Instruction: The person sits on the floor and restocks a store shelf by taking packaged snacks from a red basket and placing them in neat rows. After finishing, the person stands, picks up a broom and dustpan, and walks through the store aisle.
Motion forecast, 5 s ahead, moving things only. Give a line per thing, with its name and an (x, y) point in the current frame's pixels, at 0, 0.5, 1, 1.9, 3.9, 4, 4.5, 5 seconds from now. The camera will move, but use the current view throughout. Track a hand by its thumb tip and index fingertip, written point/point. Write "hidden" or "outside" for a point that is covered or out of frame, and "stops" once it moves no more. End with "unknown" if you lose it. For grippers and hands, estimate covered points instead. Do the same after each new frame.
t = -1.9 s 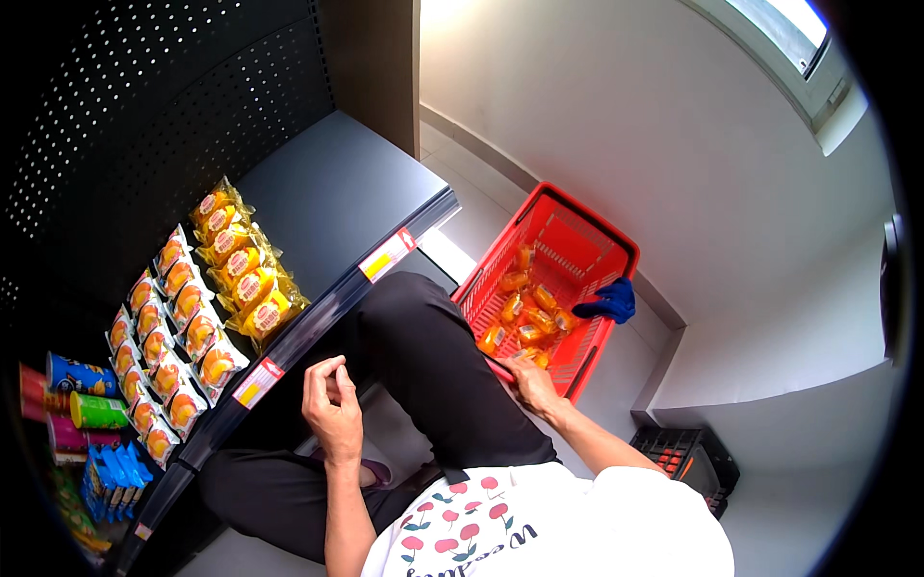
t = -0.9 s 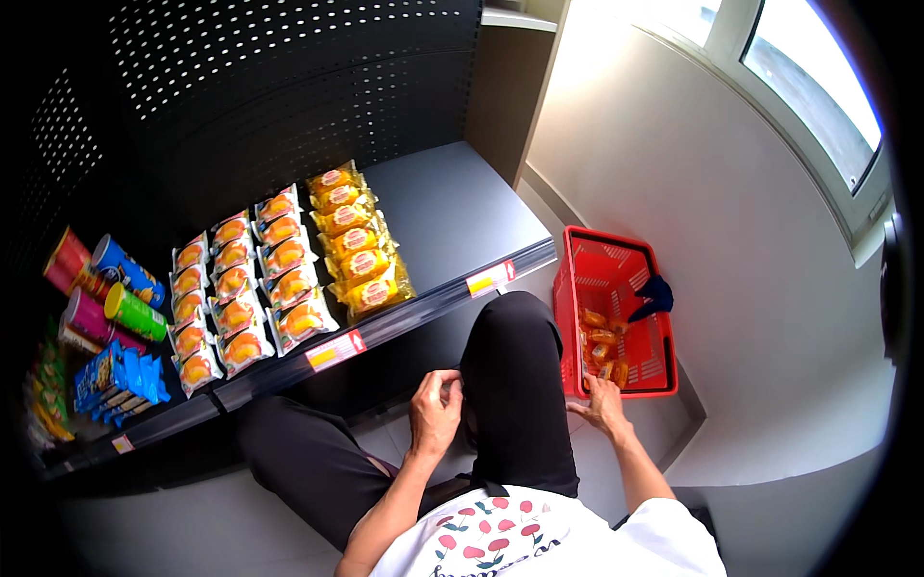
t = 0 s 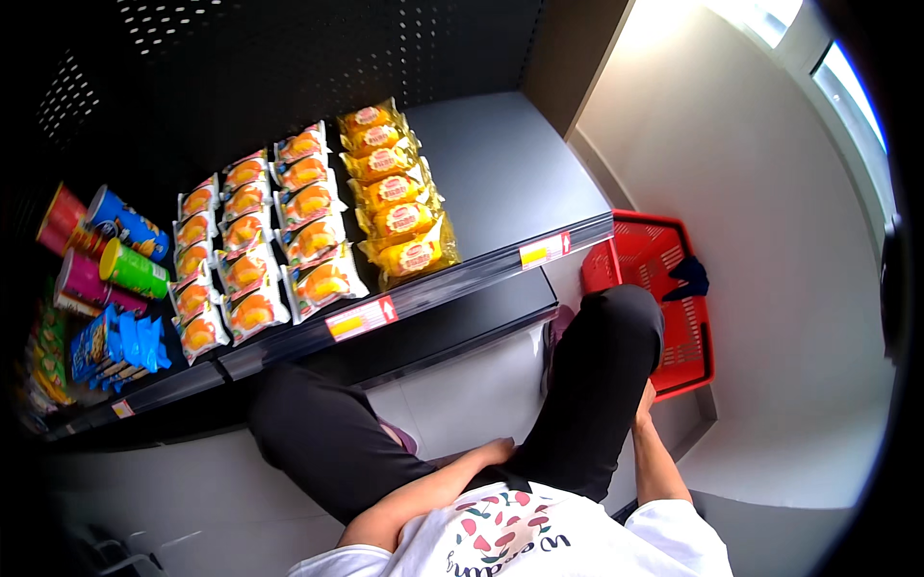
small wooden stool: hidden (484, 429) (498, 433) (541, 420) stops
yellow wrapped bread pack: hidden hidden hidden hidden (663, 257) (638, 261) (588, 243) (502, 124)
left hand: (521, 447)/(512, 449) (537, 470)/(536, 475) (556, 430)/(556, 421) (541, 432)/(542, 422) (661, 285)/(623, 246) (623, 275)/(601, 254) (560, 258)/(553, 247) (472, 146)/(450, 136)
right hand: (628, 377)/(630, 382) (630, 408)/(635, 407) (617, 383)/(620, 381) (627, 384)/(628, 378) (651, 291)/(661, 231) (628, 296)/(642, 233) (601, 269)/(604, 211) (520, 139)/(529, 116)

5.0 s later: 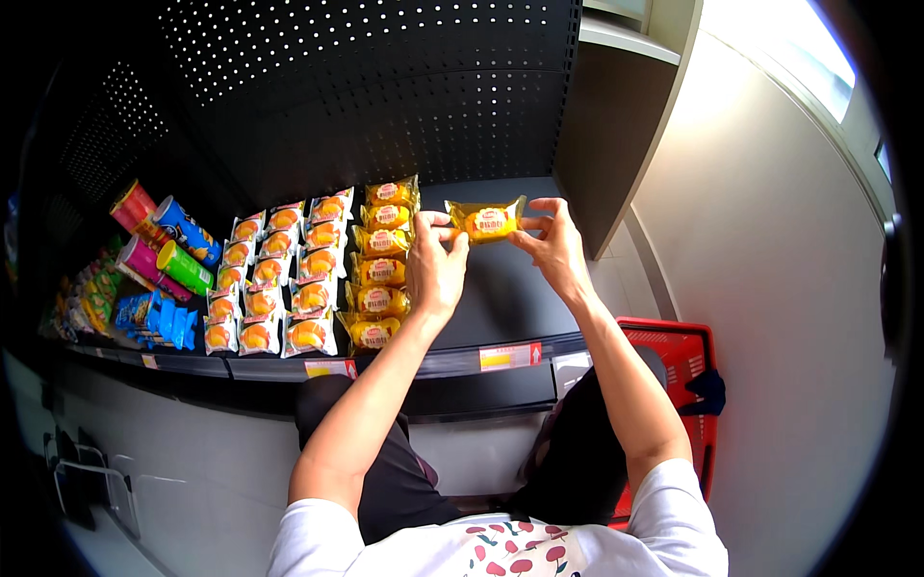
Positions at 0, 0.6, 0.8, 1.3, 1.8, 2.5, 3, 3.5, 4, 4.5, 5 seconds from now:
yellow wrapped bread pack: (487, 221) (457, 189) stops
yellow wrapped bread pack: hidden hidden hidden hidden hidden hidden hidden (691, 398) (598, 333) (533, 338) (528, 329)
left hand: (463, 237)/(444, 225) (452, 202)/(432, 193) (454, 201)/(433, 189) (451, 202)/(432, 191) (523, 311)/(529, 294) (544, 371)/(547, 364) (546, 374)/(547, 367) (545, 374)/(553, 370) (567, 379)/(557, 336) (522, 347)/(522, 310) (507, 338)/(506, 301)
right hand: (514, 235)/(531, 210) (481, 200)/(482, 186) (480, 198)/(482, 184) (481, 196)/(483, 179) (644, 204)/(636, 191) (599, 454)/(606, 458) (604, 455)/(612, 459) (686, 408)/(687, 396) (598, 359)/(611, 310) (545, 369)/(575, 307) (566, 321)/(571, 291)

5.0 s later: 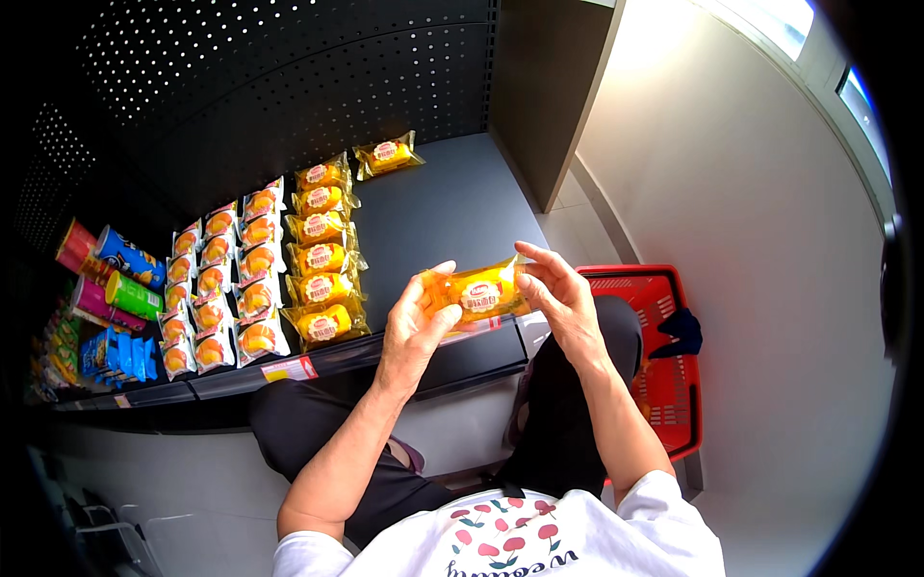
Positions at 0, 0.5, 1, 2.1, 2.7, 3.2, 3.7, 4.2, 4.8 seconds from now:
yellow wrapped bread pack: (481, 293) (474, 195) (463, 147) stops
left hand: (459, 306)/(453, 266) (449, 216)/(424, 199) (448, 166)/(437, 154) (425, 166)/(409, 145) (420, 177)/(396, 152) (475, 205)/(466, 178) (481, 332)/(488, 313) (499, 361)/(504, 350) (523, 379)/(528, 370)
right hand: (520, 278)/(521, 246) (511, 193)/(517, 188) (503, 155)/(489, 144) (505, 144)/(493, 132) (529, 142)/(515, 126) (542, 125)/(533, 111) (636, 324)/(634, 314) (596, 372)/(607, 346) (592, 377)/(599, 374)

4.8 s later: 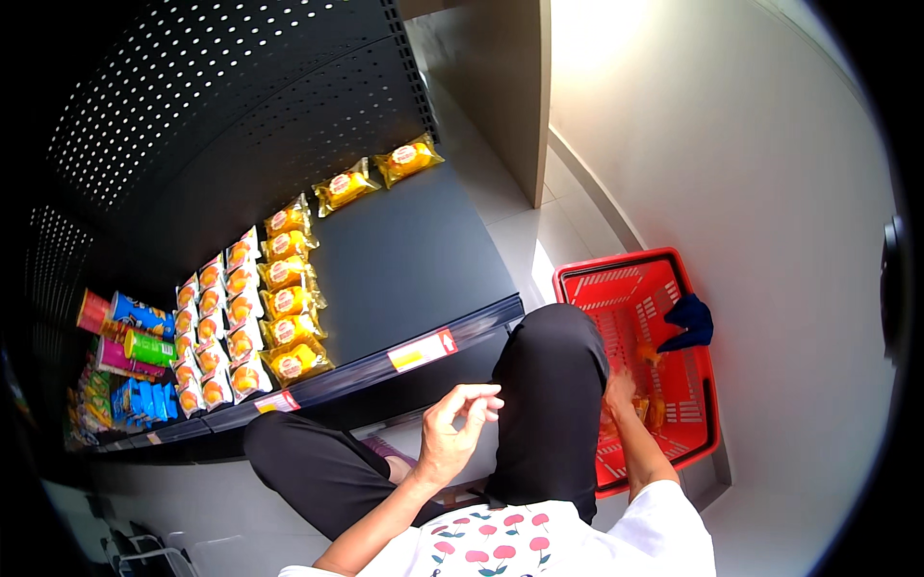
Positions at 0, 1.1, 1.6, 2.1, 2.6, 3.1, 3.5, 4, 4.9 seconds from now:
yellow wrapped bread pack: hidden (547, 401) (452, 393) (368, 235) (359, 207) stops
left hand: (487, 402)/(494, 391) (486, 428)/(475, 369) (410, 387)/(411, 367) (350, 261)/(344, 256) (358, 226)/(340, 217) (364, 219)/(339, 213) (362, 222)/(335, 211) (397, 275)/(399, 253) (437, 380)/(445, 367)
right hand: (605, 374)/(613, 370) (575, 406)/(531, 359) (496, 341)/(457, 364) (406, 228)/(417, 215) (387, 205)/(392, 202) (383, 200)/(390, 196) (383, 194)/(388, 187) (515, 163)/(509, 151) (573, 372)/(595, 360)

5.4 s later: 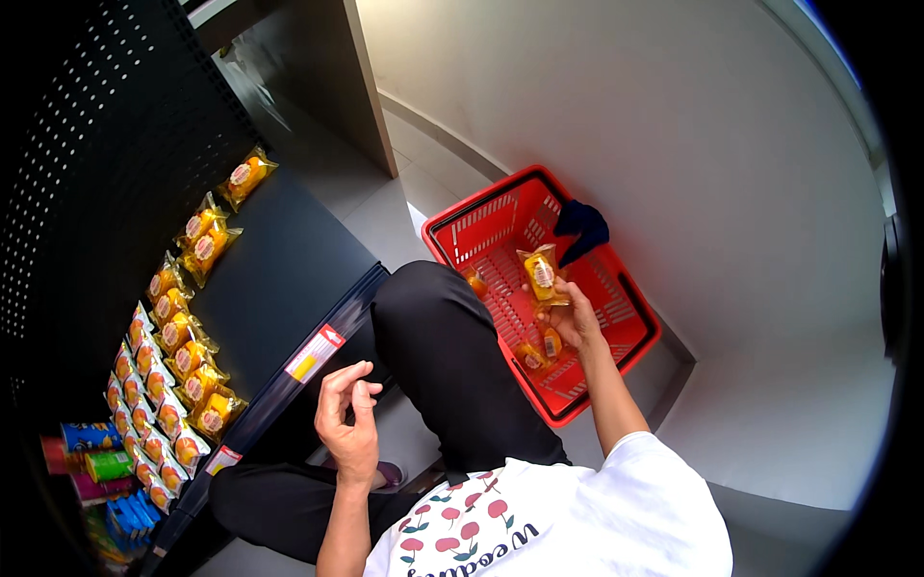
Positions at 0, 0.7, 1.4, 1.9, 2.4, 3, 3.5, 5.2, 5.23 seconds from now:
yellow wrapped bread pack: (541, 274) (354, 378) (328, 402) (269, 360) (252, 234) (263, 189) stops
left hand: (361, 383)/(362, 365) (368, 398)/(357, 366) (350, 405)/(331, 378) (250, 362)/(247, 347) (240, 257)/(231, 265) (262, 215)/(247, 212) (271, 213)/(246, 213) (386, 394)/(389, 382) (385, 394)/(389, 383)
right hand: (559, 283)/(539, 272) (388, 367)/(365, 335) (323, 355)/(316, 341) (305, 308)/(303, 286) (285, 216)/(294, 210) (296, 169)/(299, 166) (297, 168)/(296, 164) (533, 334)/(546, 313) (534, 329)/(547, 308)

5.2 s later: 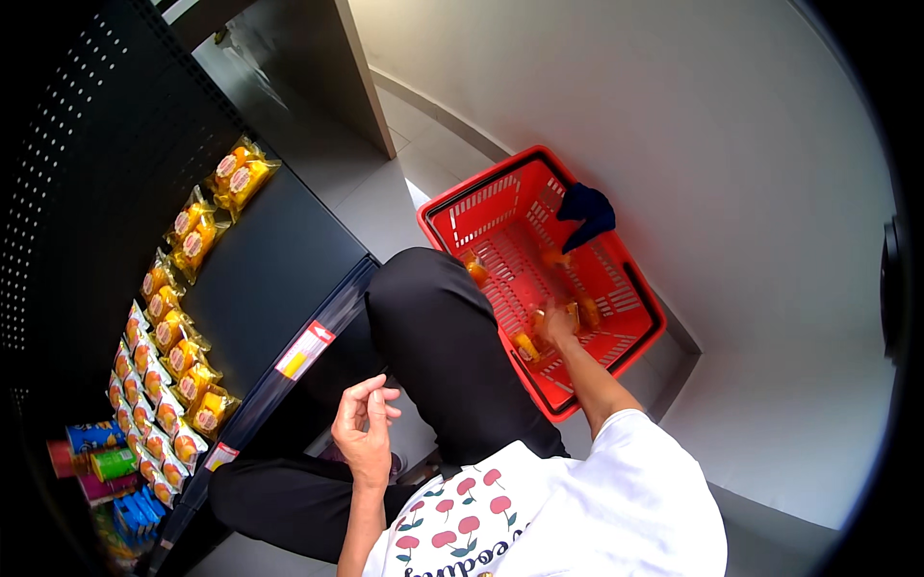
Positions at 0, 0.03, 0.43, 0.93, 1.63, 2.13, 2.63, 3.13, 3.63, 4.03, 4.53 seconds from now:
yellow wrapped bread pack: (546, 320) (546, 317) (564, 286) (407, 405) (293, 393) (213, 286) (210, 265) stops
left hand: (378, 392)/(381, 379) (377, 392)/(381, 380) (396, 398)/(398, 381) (407, 427)/(382, 379) (306, 401)/(297, 377) (222, 322)/(216, 310) (231, 294)/(219, 286) (229, 292)/(213, 288) (232, 298)/(210, 292) (251, 329)/(235, 309) (436, 390)/(448, 366)
right hand: (535, 319)/(548, 298) (536, 315)/(549, 292) (582, 293)/(565, 226) (447, 402)/(385, 307) (335, 412)/(305, 319) (228, 260)/(246, 224) (233, 242)/(239, 219) (232, 244)/(238, 218) (234, 241)/(237, 216) (268, 193)/(263, 180) (570, 291)/(577, 281)

